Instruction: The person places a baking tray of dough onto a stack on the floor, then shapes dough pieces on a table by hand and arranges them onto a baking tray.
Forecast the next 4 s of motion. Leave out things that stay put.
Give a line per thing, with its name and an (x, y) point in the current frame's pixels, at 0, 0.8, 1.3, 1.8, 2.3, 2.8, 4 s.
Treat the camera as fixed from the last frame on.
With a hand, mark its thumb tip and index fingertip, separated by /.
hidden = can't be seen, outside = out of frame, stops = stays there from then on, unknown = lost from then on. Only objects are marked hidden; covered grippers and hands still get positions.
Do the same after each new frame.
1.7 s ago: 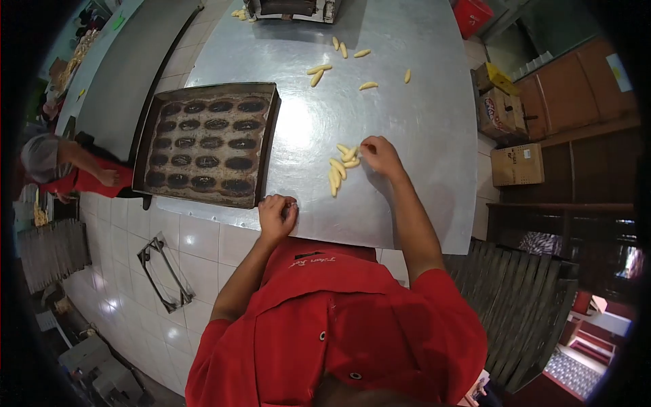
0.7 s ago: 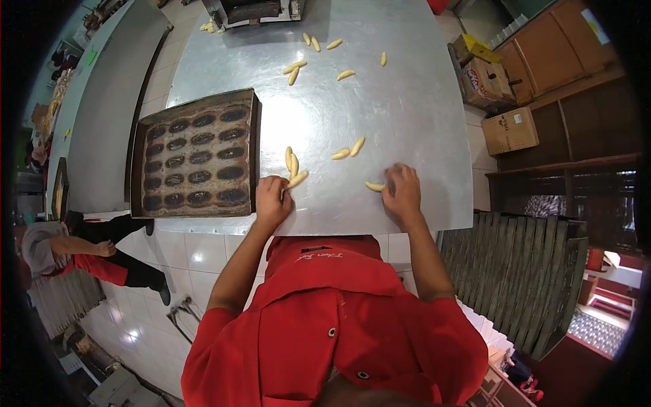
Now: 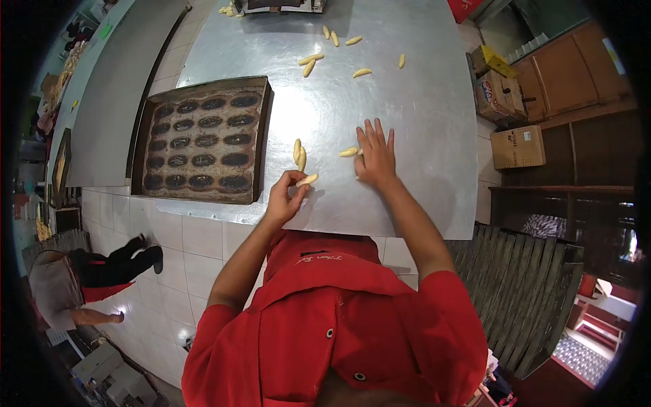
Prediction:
tapered dough piece: (306, 180) (299, 199) (294, 210) (309, 203) (272, 205) hidden (246, 135)
tapered dough piece: hidden hidden (382, 172) (382, 172) (369, 161) hidden (237, 176)
tapered dough piece: (362, 166) (359, 190) (360, 182) (360, 176) (282, 194) hidden (242, 156)
tapered dough piece: (302, 159) (302, 159) (302, 159) (302, 159) (302, 159) (302, 159) (295, 146)
left hand: (306, 187)/(304, 178) (317, 164)/(316, 139) (300, 217)/(297, 207) (322, 197)/(329, 198) (274, 187)/(278, 178) (198, 161)/(200, 151) (296, 156)/(293, 146)
right hand: (356, 155)/(364, 129) (362, 167)/(376, 148) (329, 186)/(345, 155) (351, 181)/(354, 175) (372, 171)/(371, 161) (238, 181)/(232, 170) (335, 156)/(336, 152)

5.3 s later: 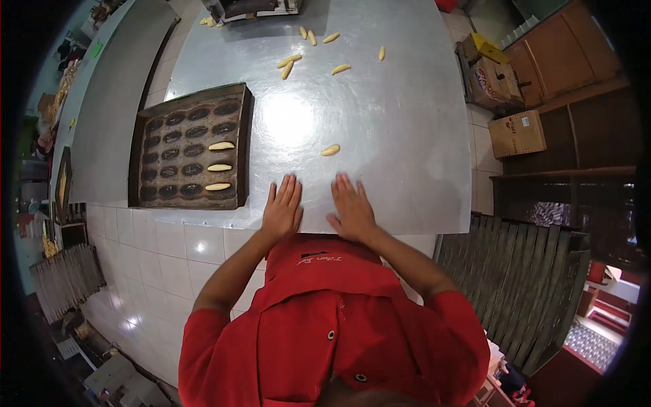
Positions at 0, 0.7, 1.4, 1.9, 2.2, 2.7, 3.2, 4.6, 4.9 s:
tapered dough piece: (344, 164) (344, 164) (344, 164) (344, 164) (351, 172) (202, 110) (228, 126) stops
tapered dough piece: hidden (281, 219) (299, 206) (306, 196) (283, 194) (182, 131) (187, 83) (197, 191) (196, 192)
tapered dough piece: (330, 151) (392, 183) (377, 165) (365, 152) (294, 184) (188, 116) (226, 110) stops
left hand: (300, 209)/(298, 183) (284, 221)/(283, 214) (291, 189)/(306, 190) (319, 189)/(325, 184) (286, 178)/(295, 175) (184, 117)/(189, 109) (191, 73)/(198, 63) (191, 193)/(191, 187) (191, 193)/(191, 187)
right hand: (328, 219)/(332, 186) (391, 186)/(398, 172) (371, 147)/(393, 125) (366, 164)/(368, 156) (357, 171)/(357, 164) (204, 121)/(201, 112) (237, 107)/(235, 104) (273, 166)/(283, 136) (265, 185)/(272, 152)

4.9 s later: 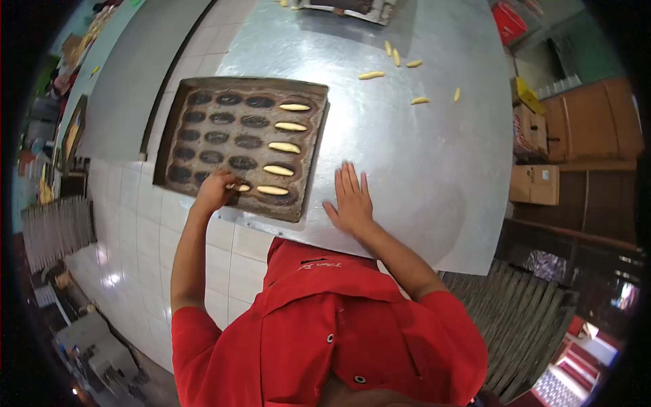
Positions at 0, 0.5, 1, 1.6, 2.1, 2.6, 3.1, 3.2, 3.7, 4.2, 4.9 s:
tapered dough piece: (371, 75) (371, 75) (355, 101) (366, 204) (372, 200) (379, 196) (385, 192) (412, 184) (376, 188) (358, 221) (234, 190)
tapered dough piece: (420, 100) (412, 95) (366, 104) (409, 201) (410, 190) (411, 179) (411, 179) (417, 180) (384, 192) (367, 216) (251, 188)
tapered dough piece: (457, 95) (457, 95) (457, 95) (457, 95) (457, 95) (457, 94) (427, 212) (426, 212) (421, 205) (417, 198) (247, 179)
left hand: (235, 190)/(237, 184) (234, 185)/(235, 177) (270, 181)/(270, 170) (362, 202)/(370, 176) (354, 218)/(363, 194) (350, 231)/(354, 210) (392, 195)/(391, 191) (417, 189)/(417, 180) (388, 187)/(389, 182) (366, 207)/(370, 206) (244, 184)/(248, 176)
right hand: (325, 202)/(340, 170) (415, 100)/(414, 93) (368, 99)/(366, 99) (419, 197)/(426, 183) (374, 234)/(387, 203) (441, 101)/(453, 96) (432, 224)/(434, 216) (437, 221)/(439, 212) (377, 241)/(394, 213) (428, 204)/(433, 200) (352, 176)/(349, 169)

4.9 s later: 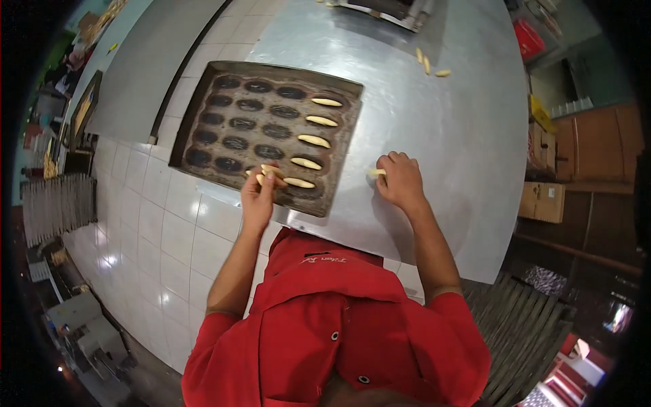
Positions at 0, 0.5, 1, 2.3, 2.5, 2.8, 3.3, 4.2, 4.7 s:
tapered dough piece: (376, 172) (266, 150) stops
tapered dough piece: (260, 179) (230, 134) (256, 87) (292, 89) (295, 89) (299, 94) (292, 94) stops
tapered dough piece: (277, 179) (244, 133) (273, 89) (287, 113) stops
tapered dough piece: (272, 170) (257, 135) (281, 135) (281, 135) (281, 135) (281, 135) (286, 135) (276, 133) (276, 133)
tapered dough piece: (442, 73) (442, 73) (442, 73) (443, 72) (439, 77) (434, 85) (390, 174) (428, 209) (433, 223)
tapered dough piece: (426, 64) (426, 64) (426, 64) (426, 64) (432, 65) (428, 78) (390, 164) (394, 171) (387, 206)
left hand: (272, 173)/(276, 166) (241, 134)/(244, 121) (267, 87)/(277, 77) (282, 108)/(285, 97) (288, 94)/(293, 81) (292, 96)/(297, 89) (278, 136)/(281, 128) (390, 168)/(401, 164) (404, 189)/(406, 176)
right hand: (380, 176)/(378, 169) (272, 155)/(271, 144) (262, 105)/(270, 96) (422, 77)/(437, 76) (431, 73)/(442, 73) (436, 86)/(432, 89) (404, 175)/(404, 174) (429, 215)/(431, 209) (447, 206)/(458, 198)

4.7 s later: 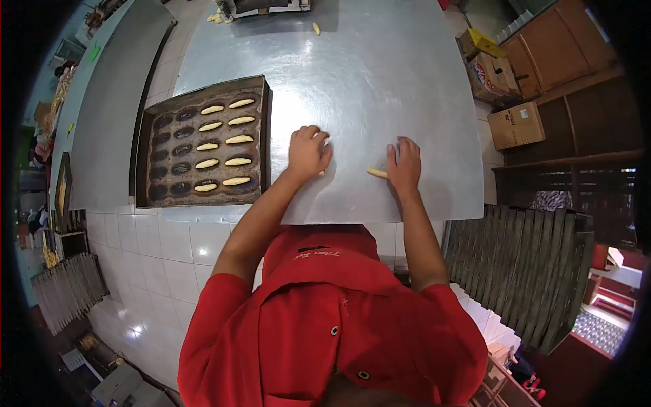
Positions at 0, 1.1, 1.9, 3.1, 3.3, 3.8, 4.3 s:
tapered dough piece: (377, 173) (310, 143) (142, 183) (169, 181) stops
tapered dough piece: (321, 173) (255, 214) (144, 168) (180, 168) stops
tapered dough piece: (315, 28) (315, 28) (315, 28) (315, 58) (322, 120) (330, 128) (339, 137)
left hand: (328, 149)/(327, 136) (257, 220)/(261, 211) (115, 167)/(126, 146) (174, 196)/(172, 185) (171, 194)/(169, 184) (212, 196)/(212, 184) (215, 211)/(214, 200)
right hand: (385, 150)/(395, 139) (316, 147)/(316, 140) (144, 178)/(141, 169) (315, 63)/(317, 65) (328, 124)/(333, 119) (311, 159)/(334, 137) (339, 105)/(357, 102)

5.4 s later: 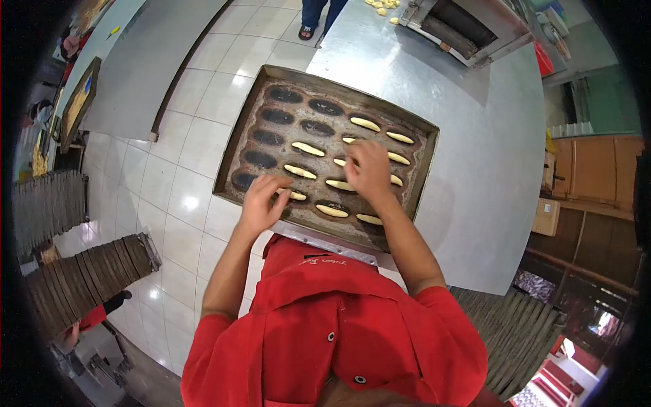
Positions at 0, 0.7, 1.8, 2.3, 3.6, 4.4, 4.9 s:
tapered dough piece: (308, 149) (321, 153) (308, 149) stops
tapered dough piece: hidden hidden (429, 103) (423, 98) (451, 238) (417, 244) (389, 249)
tapered dough piece: hidden hidden (434, 88) (427, 94) (473, 252) (474, 245) (453, 207)
left hand: (285, 193)/(289, 184) (321, 166)/(324, 157) (336, 203)/(336, 198) (334, 203)/(334, 199) (453, 232)/(459, 222) (454, 235)/(463, 212) (395, 254)/(398, 246)
right hand: (347, 160)/(347, 154) (439, 224)/(440, 221) (432, 123)/(450, 105) (420, 103)/(426, 93) (480, 250)/(487, 243) (487, 223)/(491, 217) (461, 213)/(463, 208)

